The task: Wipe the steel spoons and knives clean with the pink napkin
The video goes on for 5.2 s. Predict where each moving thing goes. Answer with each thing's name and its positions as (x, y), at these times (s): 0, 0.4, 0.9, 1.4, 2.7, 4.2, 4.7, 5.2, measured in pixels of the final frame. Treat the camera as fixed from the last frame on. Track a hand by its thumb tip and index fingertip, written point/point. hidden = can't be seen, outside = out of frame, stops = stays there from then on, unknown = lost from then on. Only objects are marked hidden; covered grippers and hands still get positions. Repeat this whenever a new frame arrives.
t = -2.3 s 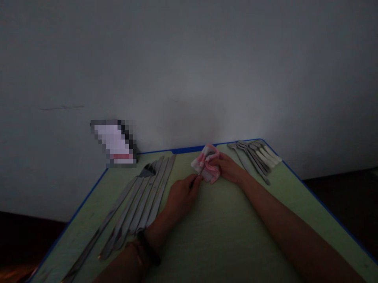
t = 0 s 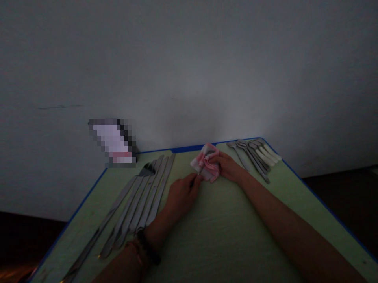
left hand: (201, 178)/(203, 181) (200, 177)/(203, 181) (200, 177)/(203, 181) (198, 177)/(201, 182) (198, 178)/(200, 184) (198, 179)/(199, 165) stops
right hand: (209, 162)/(207, 155) (208, 159)/(205, 157) (208, 156)/(205, 156) (216, 149)/(210, 149) (206, 160)/(203, 153) stops

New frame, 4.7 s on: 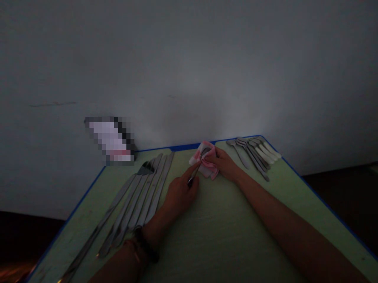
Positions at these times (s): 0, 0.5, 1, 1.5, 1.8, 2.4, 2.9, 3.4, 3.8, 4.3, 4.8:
pink and white napkin: (205, 160) (205, 159) (204, 159) (204, 160) (204, 160) (204, 160) (206, 160) (206, 161) (203, 161) (201, 159) (195, 155)
steel spoon: (198, 167) (198, 166) (199, 166) (198, 167) (198, 167) (198, 167) (200, 168) (199, 168) (196, 169) (191, 165) (189, 161)
left hand: (197, 178)/(198, 164) (197, 178)/(199, 164) (197, 179)/(199, 163) (197, 179)/(199, 164) (197, 179)/(199, 164) (197, 179)/(199, 164) (198, 181)/(200, 166) (198, 180)/(200, 165) (197, 178)/(198, 165) (191, 174)/(188, 172) (188, 171)/(186, 172)
right hand: (205, 159)/(203, 151) (205, 159)/(203, 150) (205, 159)/(202, 150) (205, 159)/(203, 148) (205, 159)/(203, 150) (205, 160)/(202, 148) (210, 162)/(205, 155) (209, 161)/(205, 155) (205, 156)/(200, 151) (205, 152)/(200, 157) (203, 149)/(201, 151)

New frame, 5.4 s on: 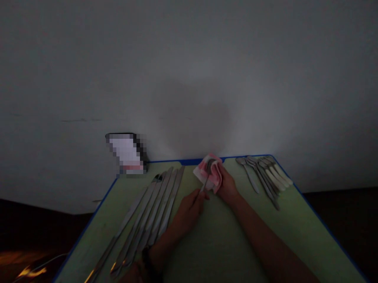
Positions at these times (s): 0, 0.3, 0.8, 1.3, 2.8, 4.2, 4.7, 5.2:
pink and white napkin: (209, 173) (211, 175) (216, 171) (216, 173) (209, 176) stops
left hand: (205, 193)/(208, 201) (207, 196)/(209, 204) (207, 195)/(209, 207) (208, 197)/(210, 211) (207, 195)/(209, 206) stops
right hand: (218, 163)/(211, 162) (213, 168)/(210, 166) (226, 163)/(217, 161) (219, 164)/(215, 162) (212, 167)/(207, 171) stops

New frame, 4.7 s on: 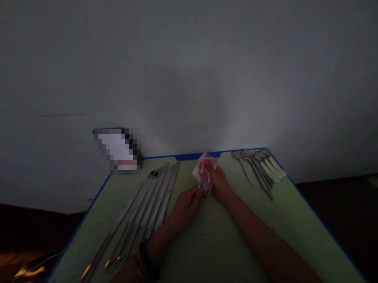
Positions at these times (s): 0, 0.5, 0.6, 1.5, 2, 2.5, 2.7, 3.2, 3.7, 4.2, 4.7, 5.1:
left hand: (202, 190)/(205, 200) (202, 190)/(205, 200) (203, 190)/(205, 200) (202, 189)/(205, 198) (202, 190)/(205, 195) (202, 190)/(206, 195) (203, 190)/(206, 195) (202, 192)/(207, 192) (202, 191)/(206, 193) (202, 192)/(208, 193) (203, 189)/(206, 194) (202, 187)/(206, 189)
right hand: (208, 161)/(204, 166) (207, 161)/(203, 165) (208, 161)/(203, 165) (205, 164)/(203, 160) (207, 163)/(207, 159) (208, 162)/(207, 159) (207, 162)/(207, 160) (207, 168)/(207, 157) (207, 167)/(207, 157) (211, 160)/(209, 156) (212, 160)/(204, 167) (208, 161)/(202, 166)

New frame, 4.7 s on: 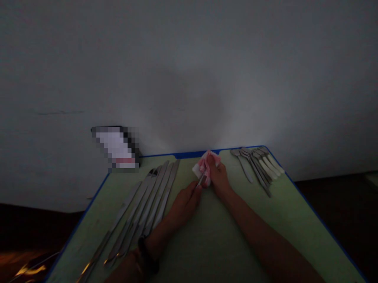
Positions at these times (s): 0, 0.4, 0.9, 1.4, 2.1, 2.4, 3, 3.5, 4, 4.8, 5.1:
right hand: (211, 157)/(203, 164) (206, 159)/(200, 164) (216, 155)/(206, 164) (206, 161)/(202, 161) (210, 156)/(210, 147) stops

